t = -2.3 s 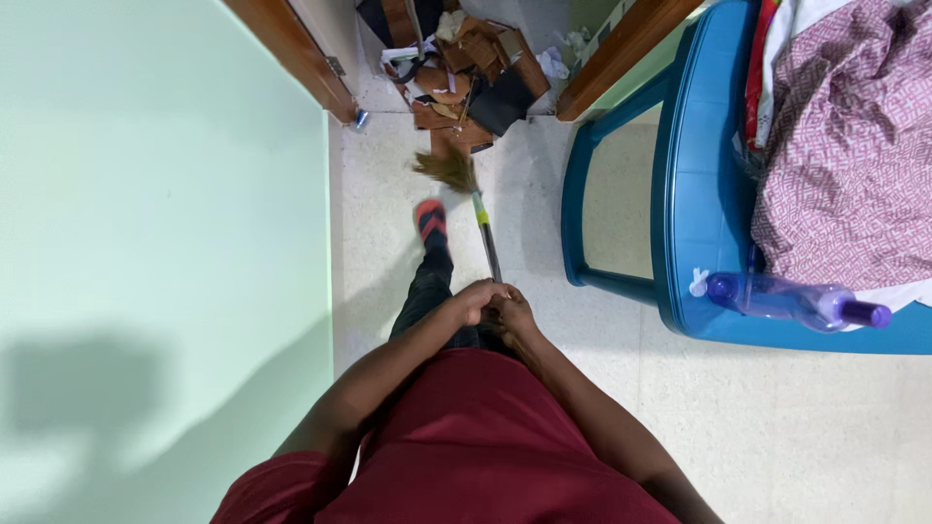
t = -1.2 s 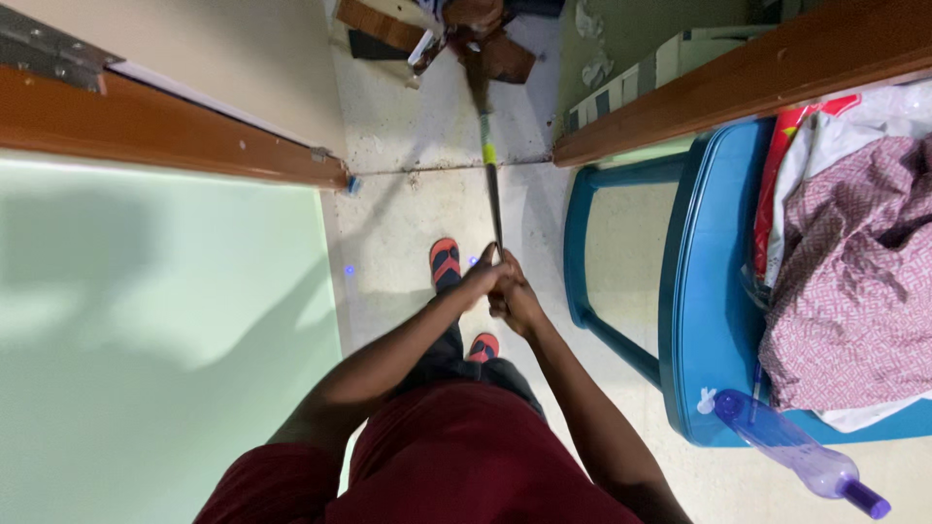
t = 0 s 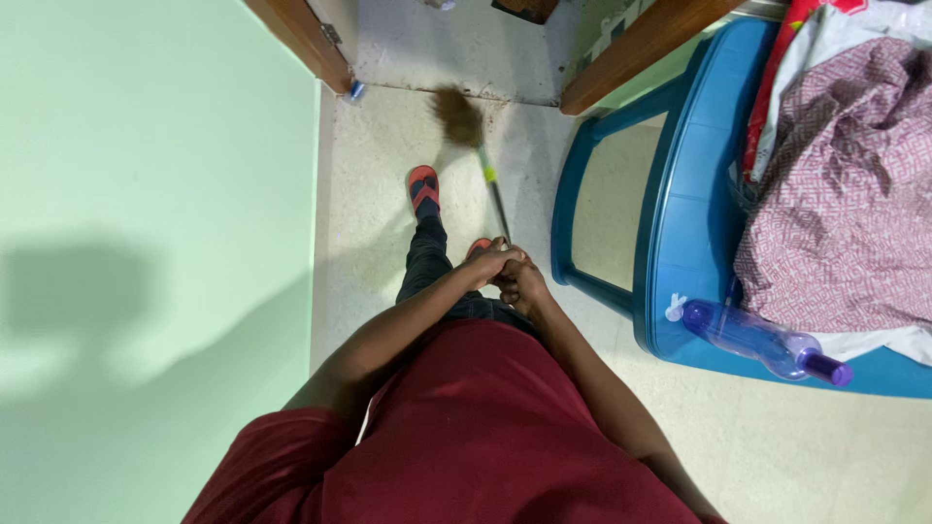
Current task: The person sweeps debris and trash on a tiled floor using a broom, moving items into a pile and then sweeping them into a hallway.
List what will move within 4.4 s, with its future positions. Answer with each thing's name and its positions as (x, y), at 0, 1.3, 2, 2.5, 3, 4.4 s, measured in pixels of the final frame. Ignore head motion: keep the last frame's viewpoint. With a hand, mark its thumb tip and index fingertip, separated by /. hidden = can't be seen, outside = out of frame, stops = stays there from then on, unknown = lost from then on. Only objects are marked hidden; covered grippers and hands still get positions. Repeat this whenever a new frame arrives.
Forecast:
grass broom with metal handle: (489, 175) (459, 94) (429, 172) (406, 158) (402, 152) (590, 261)
small clear jar with white lid: (355, 90) (355, 90) (355, 90) (355, 90) (339, 165) (681, 300)
left hand: (521, 254)/(502, 239) (489, 222)/(468, 194) (440, 271)/(428, 266) (407, 250)/(395, 247) (403, 245)/(392, 239) (617, 246)/(605, 276)
right hand: (505, 270)/(506, 260) (486, 237)/(481, 226) (422, 215)/(416, 208) (368, 203)/(350, 188) (351, 186)/(347, 167) (655, 297)/(701, 311)

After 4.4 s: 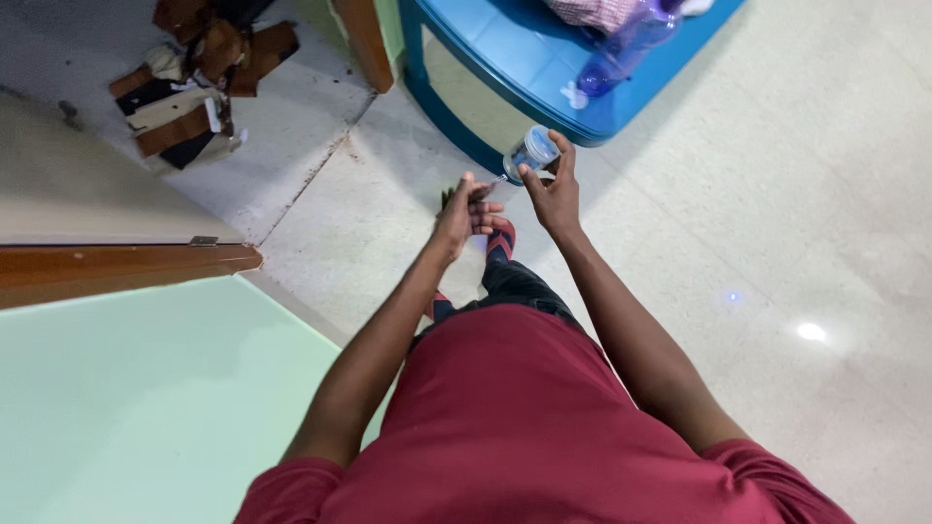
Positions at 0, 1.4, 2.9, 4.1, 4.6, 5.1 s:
grass broom with metal handle: (469, 201) (502, 248) (565, 315) (647, 313) (705, 263) (758, 220)
small clear jar with white lid: (530, 154) (583, 69) hidden hidden hidden hidden
left hand: (464, 176)/(490, 189) (543, 265)/(541, 261) (572, 338)/(576, 348) (719, 402)/(673, 382) (744, 351)/(709, 350) (791, 283)/(759, 291)
right hand: (521, 168)/(553, 132) (530, 269)/(516, 274) (567, 346)/(572, 353) (678, 390)/(661, 372) (695, 350)/(680, 346) (742, 266)/(725, 279)

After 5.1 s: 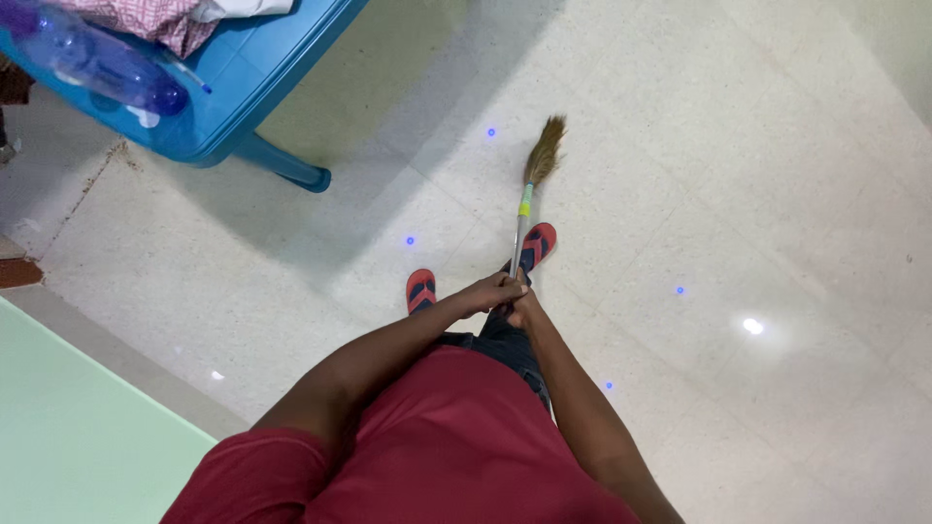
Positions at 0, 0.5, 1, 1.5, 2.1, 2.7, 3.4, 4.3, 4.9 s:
grass broom with metal handle: (524, 210) (529, 101) (527, 33) outside outside outside outside outside outside
left hand: (528, 288)/(518, 292) (561, 173)/(540, 180) (579, 101)/(566, 116) outside/(542, 2) outside outside outside outside outside
right hand: (521, 259)/(498, 276) (535, 169)/(529, 197) (554, 124)/(547, 123) (548, 19)/(542, 6) outside outside outside outside outside

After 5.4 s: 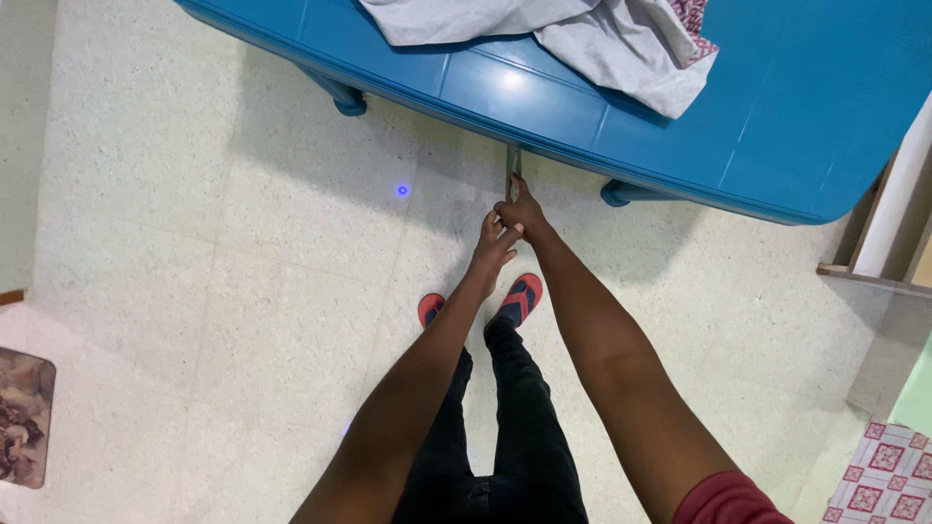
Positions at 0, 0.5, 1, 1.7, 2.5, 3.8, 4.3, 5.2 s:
grass broom with metal handle: (514, 157) (527, 141) (455, 151) (412, 239) (374, 296) (461, 332) (561, 367) (614, 331)
left hand: (518, 226)/(493, 211) (536, 221)/(512, 205) (518, 280)/(525, 269) (477, 338)/(486, 328) (460, 383)/(449, 364) (482, 425)/(481, 406) (542, 446)/(544, 442) (625, 423)/(620, 415)
right hand: (500, 207)/(517, 175) (521, 202)/(527, 169) (526, 273)/(518, 227) (473, 349)/(475, 311) (439, 403)/(434, 375) (463, 438)/(459, 446) (526, 456)/(522, 465) (606, 435)/(605, 414)

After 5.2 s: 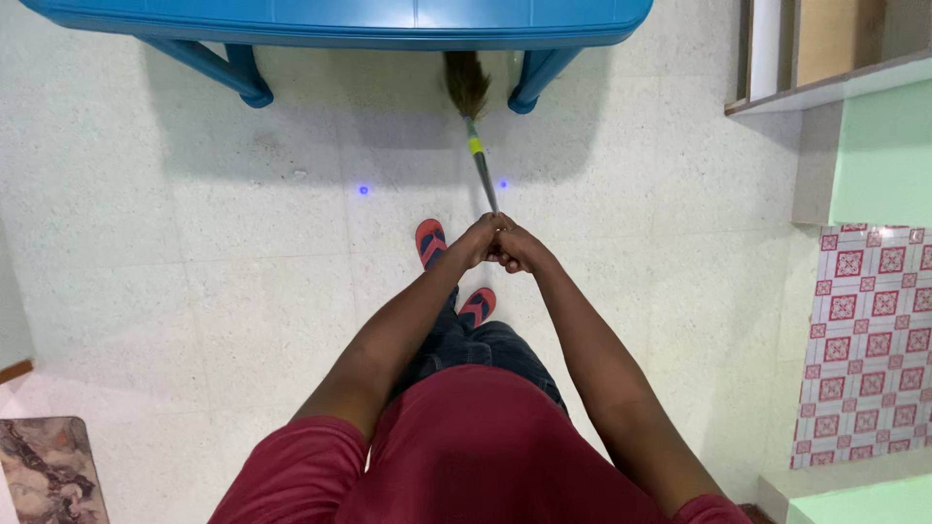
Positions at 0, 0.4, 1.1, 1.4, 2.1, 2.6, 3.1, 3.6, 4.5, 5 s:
grass broom with metal handle: (475, 146) (518, 204) (697, 182) (718, 95) outside outside outside outside outside outside
left hand: (507, 222)/(507, 224) (572, 278)/(567, 292) (734, 243)/(741, 253) (735, 186)/(723, 188) (765, 28)/(759, 42) (724, 23)/(741, 47) outside outside outside outside
right hand: (496, 239)/(498, 230) (565, 295)/(566, 300) (736, 258)/(719, 246) (749, 202)/(741, 178) (762, 48)/(754, 25) (724, 73)/(711, 76) outside outside outside outside

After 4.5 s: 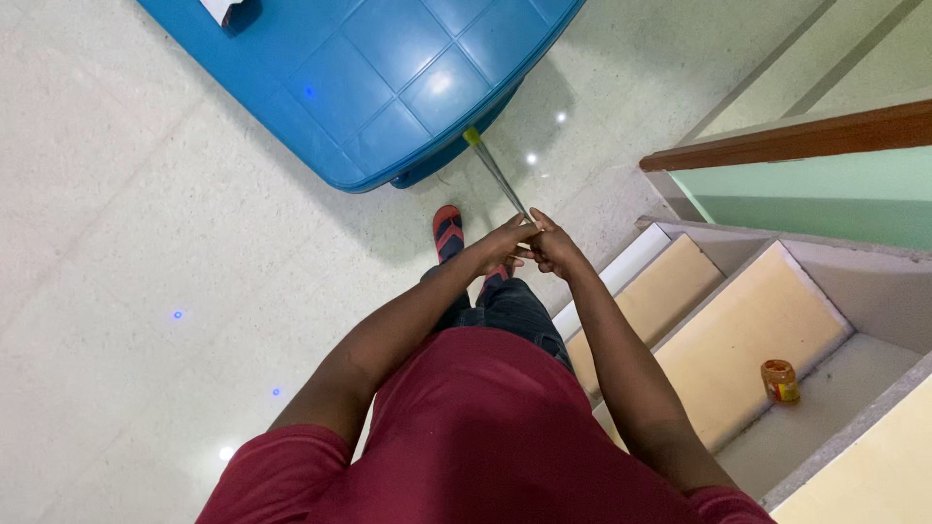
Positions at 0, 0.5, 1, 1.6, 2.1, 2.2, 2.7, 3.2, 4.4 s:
grass broom with metal handle: (473, 138) (439, 158) (509, 125) (503, 110) (560, 129) (570, 107) (551, 136) (462, 188) (291, 159)
left hand: (541, 223)/(524, 216) (514, 215)/(513, 222) (542, 207)/(528, 200) (544, 214)/(534, 205) (564, 198)/(570, 189) (558, 197)/(564, 192) (550, 202)/(548, 205) (479, 244)/(482, 261) (329, 244)/(325, 234)
right hand: (527, 239)/(526, 213) (504, 229)/(489, 214) (537, 205)/(541, 180) (549, 194)/(550, 174) (558, 194)/(554, 196) (560, 196)/(562, 186) (538, 208)/(540, 212) (464, 273)/(467, 282) (306, 270)/(311, 257)

